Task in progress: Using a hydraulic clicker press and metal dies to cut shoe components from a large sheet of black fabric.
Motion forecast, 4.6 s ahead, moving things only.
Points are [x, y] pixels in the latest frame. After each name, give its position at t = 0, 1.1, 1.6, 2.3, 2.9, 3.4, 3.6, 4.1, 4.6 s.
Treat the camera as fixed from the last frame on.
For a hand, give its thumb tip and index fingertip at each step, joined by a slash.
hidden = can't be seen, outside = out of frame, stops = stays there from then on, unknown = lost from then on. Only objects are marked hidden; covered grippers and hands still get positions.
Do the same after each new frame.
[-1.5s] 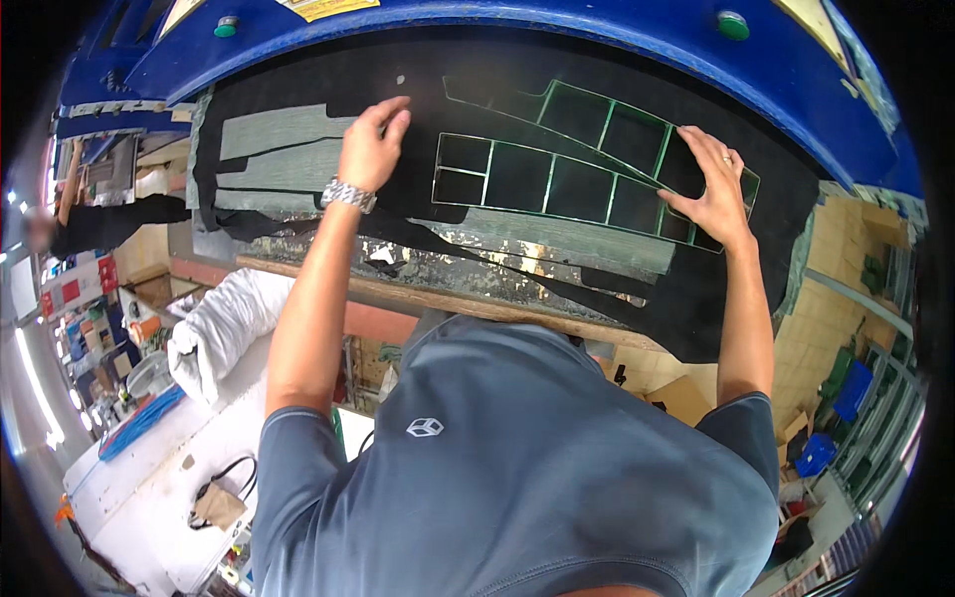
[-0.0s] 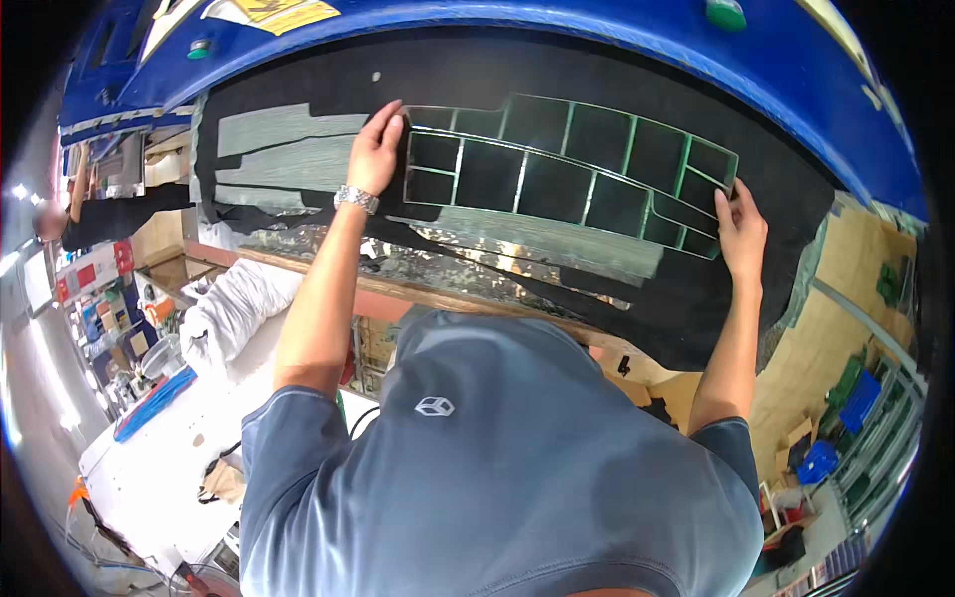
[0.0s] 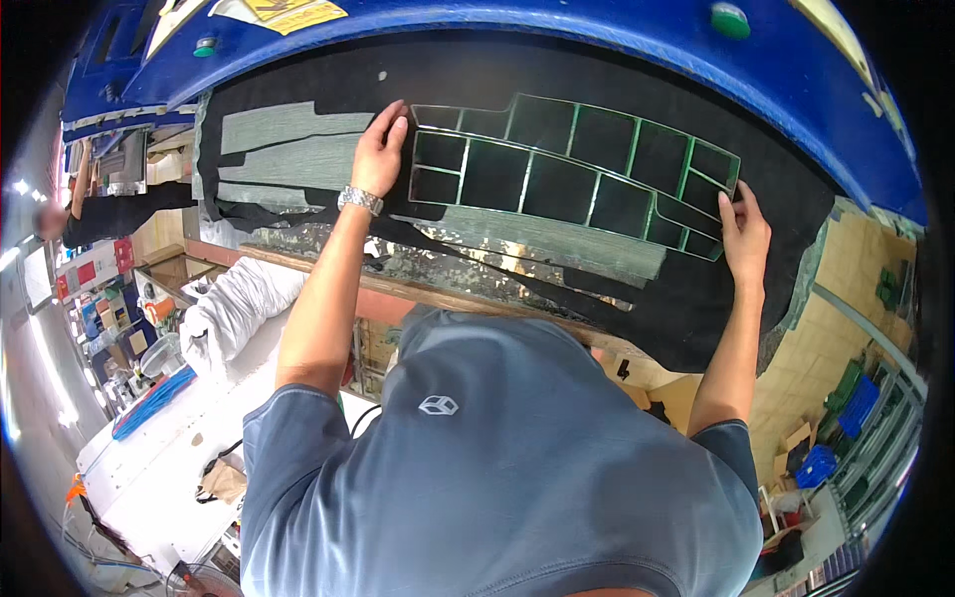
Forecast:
green metal cutting die: [594, 140] hidden hidden [525, 254] stops
green metal cutting die: [560, 193] hidden hidden [555, 159] [520, 243] [516, 335] [506, 327] [442, 337] [442, 337]
long black cut fabric piece: hidden hidden hidden hidden hidden hidden hidden [336, 267] [310, 287]
large black fabric sheet: [475, 164] [420, 104] [433, 96] [392, 136] [386, 159] stops
sliding press table with cutting board: [460, 266] [450, 135] [456, 128] [456, 213] [418, 274] stops
left hand: [403, 121]/[402, 106] [489, 199]/[488, 171] [486, 183]/[494, 162] [438, 231]/[437, 214] [402, 193]/[410, 198] [434, 224]/[409, 219] [396, 240]/[384, 225] [222, 310]/[230, 284] [248, 324]/[253, 316]
right hand: [725, 198]/[739, 182] [646, 175]/[658, 187] [611, 225]/[632, 211] [564, 270]/[590, 253] [524, 290]/[524, 288] [524, 377]/[530, 376] [517, 370]/[524, 365] [415, 307]/[432, 295] [393, 240]/[412, 237]

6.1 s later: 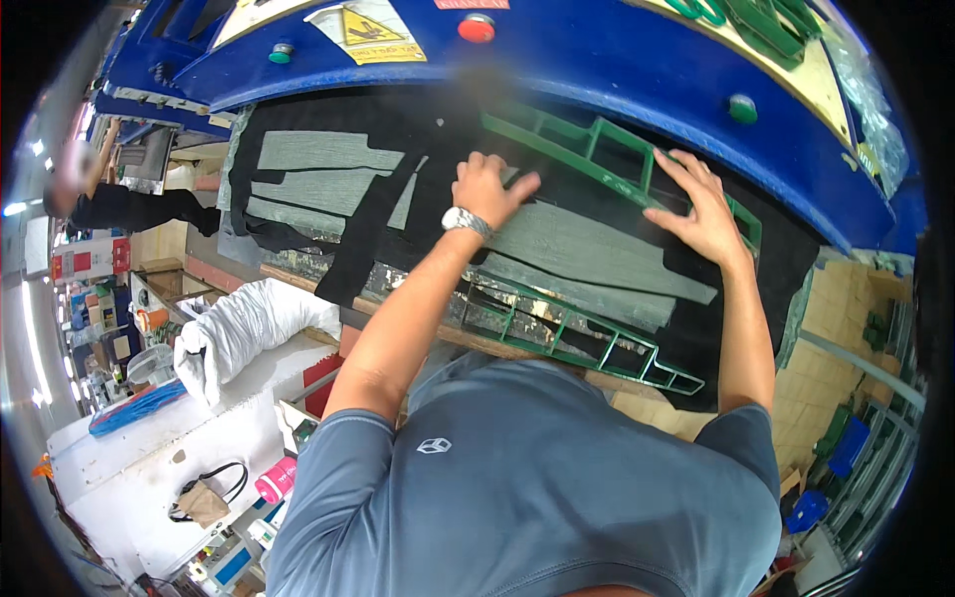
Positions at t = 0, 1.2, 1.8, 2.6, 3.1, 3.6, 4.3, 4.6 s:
green metal cutting die: [619, 161] [578, 199] stops
long black cut fabric piece: [366, 231] [366, 231] [366, 231] [396, 236] [408, 223] [397, 231] [385, 242] [380, 245]
long black cut fabric piece: [589, 194] [269, 303] [356, 266] [398, 243] [410, 227] [398, 234] [385, 246] [381, 249]
left hand: [525, 180]/[504, 169] [277, 316]/[238, 261] [325, 320]/[332, 308] [356, 301]/[360, 296] [353, 288]/[366, 277] [347, 300]/[355, 294] [325, 292]/[331, 297] [318, 297]/[328, 300]
right hand: [655, 215]/[658, 152] [244, 281]/[229, 271] [408, 167]/[421, 169] [456, 126]/[461, 115] [462, 123]/[470, 112] [468, 114]/[473, 113] [479, 152]/[481, 156] [481, 148]/[484, 153]

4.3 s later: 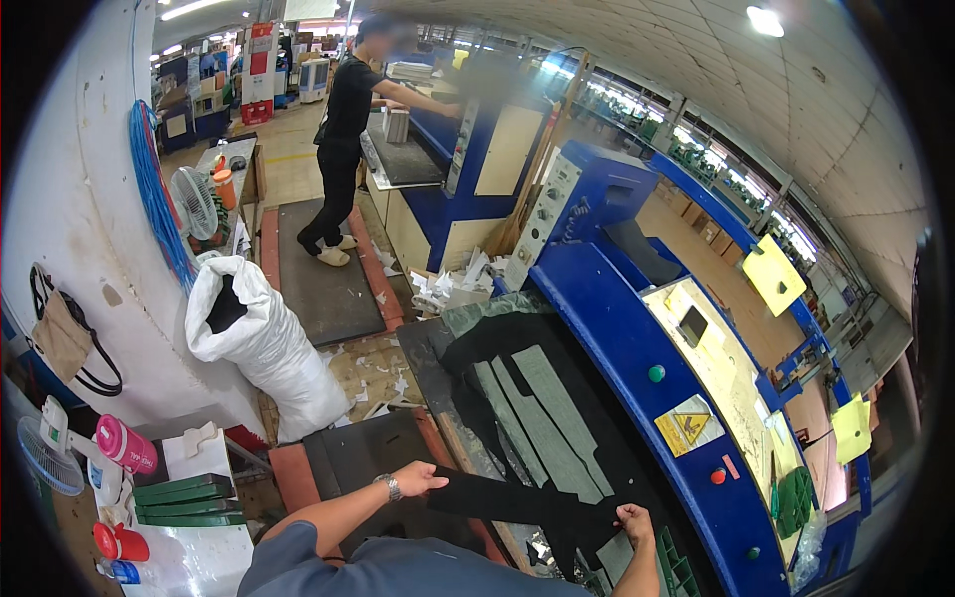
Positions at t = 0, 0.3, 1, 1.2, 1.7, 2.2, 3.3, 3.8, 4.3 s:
long black cut fabric piece: [515, 500] [509, 501] [517, 503] [510, 503] [512, 503] [531, 506] [531, 508] [529, 505] [537, 511]
long black cut fabric piece: [518, 504] [516, 504] [523, 510] [516, 507] [519, 506] [535, 510] [536, 511] [533, 508] [541, 512]
left hand: [448, 481]/[439, 486] [453, 484]/[445, 489] [447, 487]/[433, 490] [450, 489]/[442, 493] [449, 486]/[442, 492] [408, 489]/[406, 496] [354, 531]/[351, 537] stops

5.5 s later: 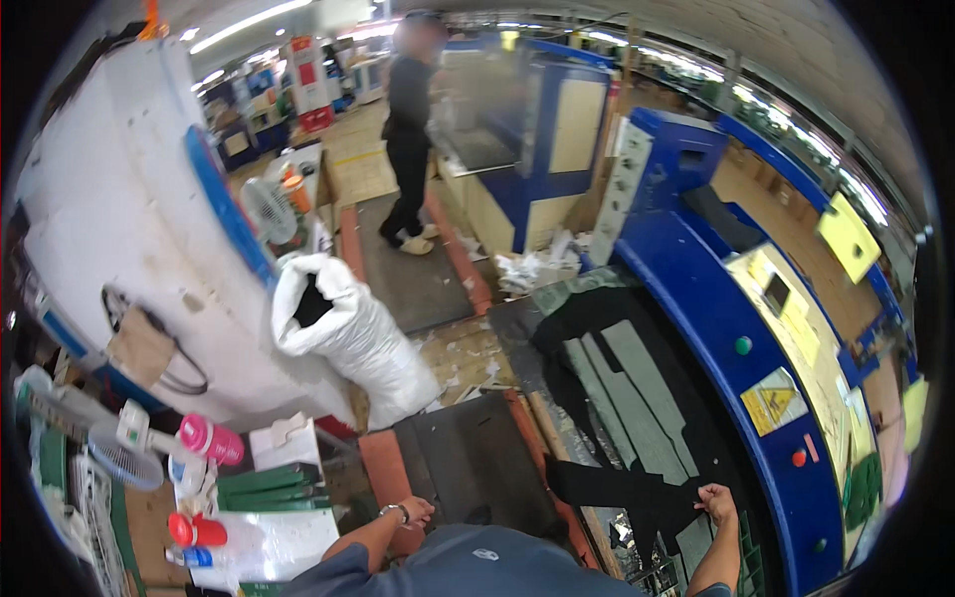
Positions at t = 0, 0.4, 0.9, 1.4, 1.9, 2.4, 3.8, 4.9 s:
long black cut fabric piece: [615, 485] [612, 477] [608, 480] [651, 496] [634, 486] [616, 476] outside outside
long black cut fabric piece: [618, 490] [615, 482] [610, 485] [654, 499] [637, 490] [620, 480] outside outside
left hand: [425, 504]/[427, 507] [598, 266]/[605, 263] [518, 516]/[529, 497] [514, 421]/[641, 549] [497, 309]/[776, 429] [607, 201]/[607, 197] [634, 596]/[652, 572] outside
right hand: [692, 479]/[692, 484] [692, 478]/[692, 482] [689, 479]/[690, 483] [689, 476]/[690, 481] [693, 478]/[694, 484] [697, 477]/[699, 482] outside outside

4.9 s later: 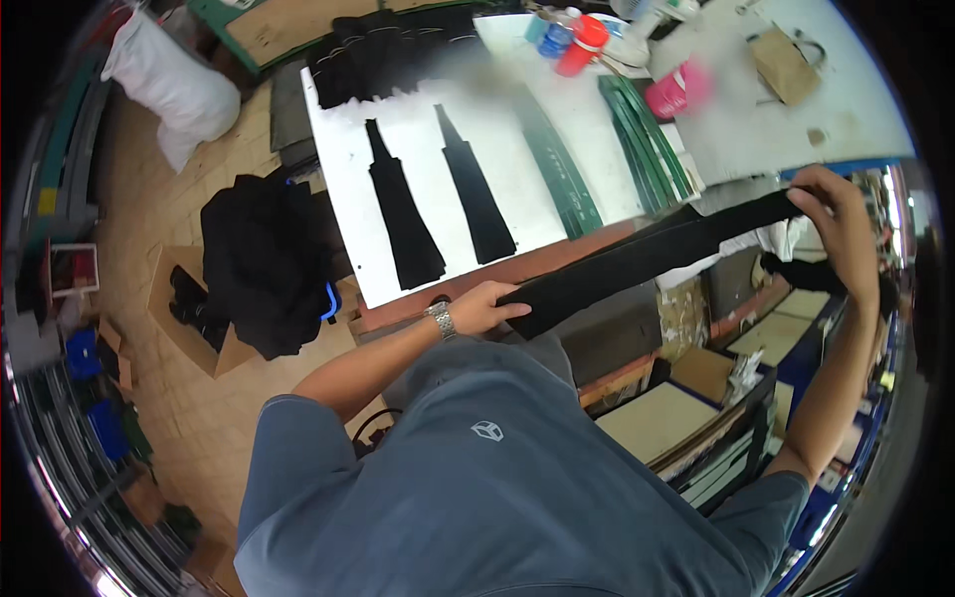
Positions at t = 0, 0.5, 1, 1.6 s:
long black cut fabric piece: [634, 254] [496, 188] [450, 206] [473, 198]
long black cut fabric piece: [639, 264] [496, 188] [450, 206] [473, 198]
left hand: [526, 311]/[528, 305] [477, 281]/[477, 282] [462, 294]/[467, 297] [495, 278]/[500, 282]
right hand: [792, 189]/[798, 189] [524, 75]/[529, 72] [425, 106]/[431, 103] [439, 109]/[442, 105]

